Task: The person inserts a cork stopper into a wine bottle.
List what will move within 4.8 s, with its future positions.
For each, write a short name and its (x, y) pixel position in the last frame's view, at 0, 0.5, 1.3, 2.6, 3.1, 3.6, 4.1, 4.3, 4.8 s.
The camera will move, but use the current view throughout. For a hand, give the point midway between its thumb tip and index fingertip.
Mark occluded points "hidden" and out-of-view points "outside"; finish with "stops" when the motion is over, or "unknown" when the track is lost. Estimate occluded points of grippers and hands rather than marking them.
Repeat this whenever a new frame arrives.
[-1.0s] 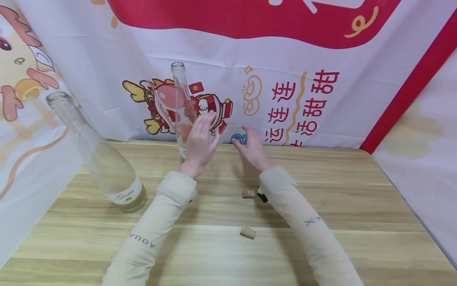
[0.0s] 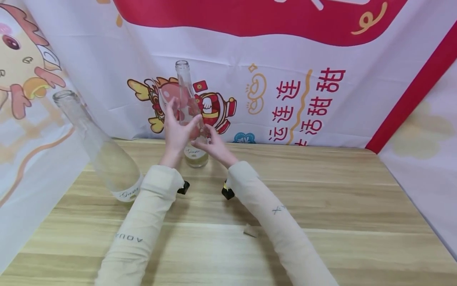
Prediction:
clear glass wine bottle: (191, 122) (191, 122) (196, 137) (206, 179) stops
tan cork stopper: (252, 193) (252, 193) (252, 193) (252, 193) (252, 193) (252, 193) (251, 193) (251, 193) (249, 172)
left hand: (185, 106) (192, 111) (202, 135) (211, 179) stops
right hand: (195, 132) (193, 134) (197, 158) (204, 199) (214, 200) (240, 191) (246, 193) (246, 192) (243, 173)

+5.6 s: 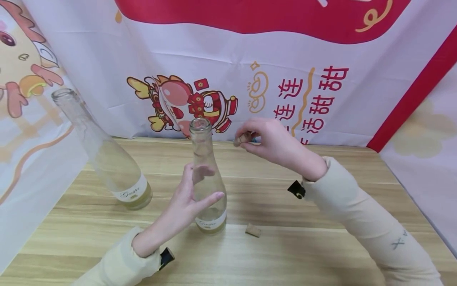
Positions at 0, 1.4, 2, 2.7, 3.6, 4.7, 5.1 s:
tan cork stopper: (241, 141) (213, 99) (201, 108) (199, 116) stops
right hand: (235, 142) (202, 101) (191, 113) (191, 119) (201, 123) (223, 192) (215, 205)

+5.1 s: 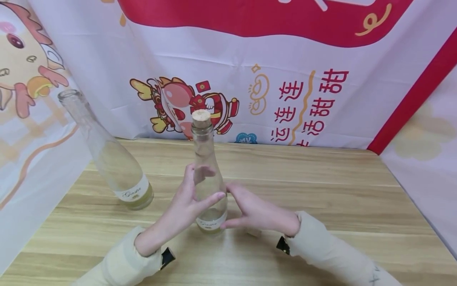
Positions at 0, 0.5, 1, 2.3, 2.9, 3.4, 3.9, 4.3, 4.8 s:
clear glass wine bottle: (208, 181) (208, 181) (206, 166) (199, 113) (203, 116) stops
tan cork stopper: (201, 120) (201, 120) (200, 104) (191, 49) (200, 58) (196, 58) stops
left hand: (213, 180) (213, 180) (211, 166) (200, 102) (202, 104) (200, 107) (196, 147) (191, 170) (180, 185)
right hand: (215, 205) (209, 205) (205, 199) (200, 135) (201, 136) (200, 137) (212, 160) (212, 174) (205, 191)

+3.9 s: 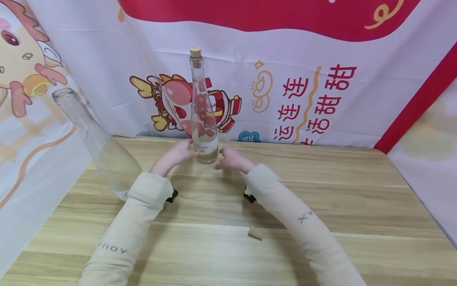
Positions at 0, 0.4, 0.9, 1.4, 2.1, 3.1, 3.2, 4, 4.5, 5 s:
clear glass wine bottle: (109, 156) (109, 156) (109, 156) (109, 156) (109, 156) (111, 157) (111, 157) (124, 161) (161, 166) (203, 171)
left hand: (197, 146) (192, 170) (181, 185) (163, 189) (113, 189) (102, 142) (106, 142) (126, 151) (166, 158) (207, 165)
right hand: (213, 159) (213, 174) (206, 191) (190, 200) (153, 187) (122, 173) (122, 174) (138, 178) (168, 186) (203, 194)

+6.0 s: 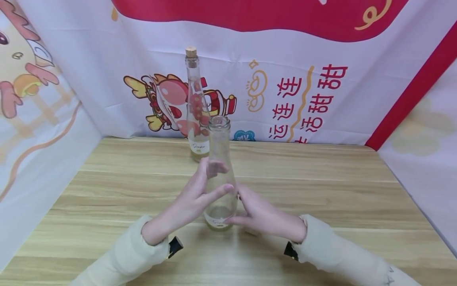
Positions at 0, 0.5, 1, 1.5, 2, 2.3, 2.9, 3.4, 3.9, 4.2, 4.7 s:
tan cork stopper: (252, 232) (252, 232) (251, 226) (255, 191) (248, 158) (249, 140) (243, 108) (225, 102) (220, 112) (219, 114) (219, 115)
right hand: (221, 202) (241, 226) (244, 224) (244, 191) (242, 159) (242, 142) (236, 109) (218, 104) (209, 113) (210, 116) (205, 118)

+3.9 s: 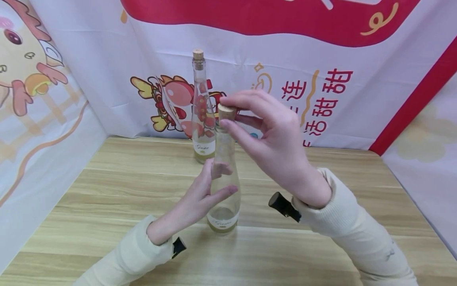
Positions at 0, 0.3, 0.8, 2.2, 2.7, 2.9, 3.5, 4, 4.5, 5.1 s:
clear glass wine bottle: (224, 180) (224, 180) (224, 180) (225, 181) (225, 180) (225, 179) (224, 179) (192, 169) (147, 157) (117, 154)
tan cork stopper: (227, 114) (226, 116) (226, 117) (228, 117) (228, 117) (228, 117) (226, 117) (182, 104) (118, 88) (79, 84)
left hand: (228, 174) (228, 173) (228, 173) (229, 173) (229, 173) (229, 174) (228, 173) (196, 166) (153, 153) (121, 144)
right hand: (217, 115) (218, 118) (214, 119) (236, 178) (230, 200) (227, 205) (220, 208) (195, 203) (159, 190) (135, 182)

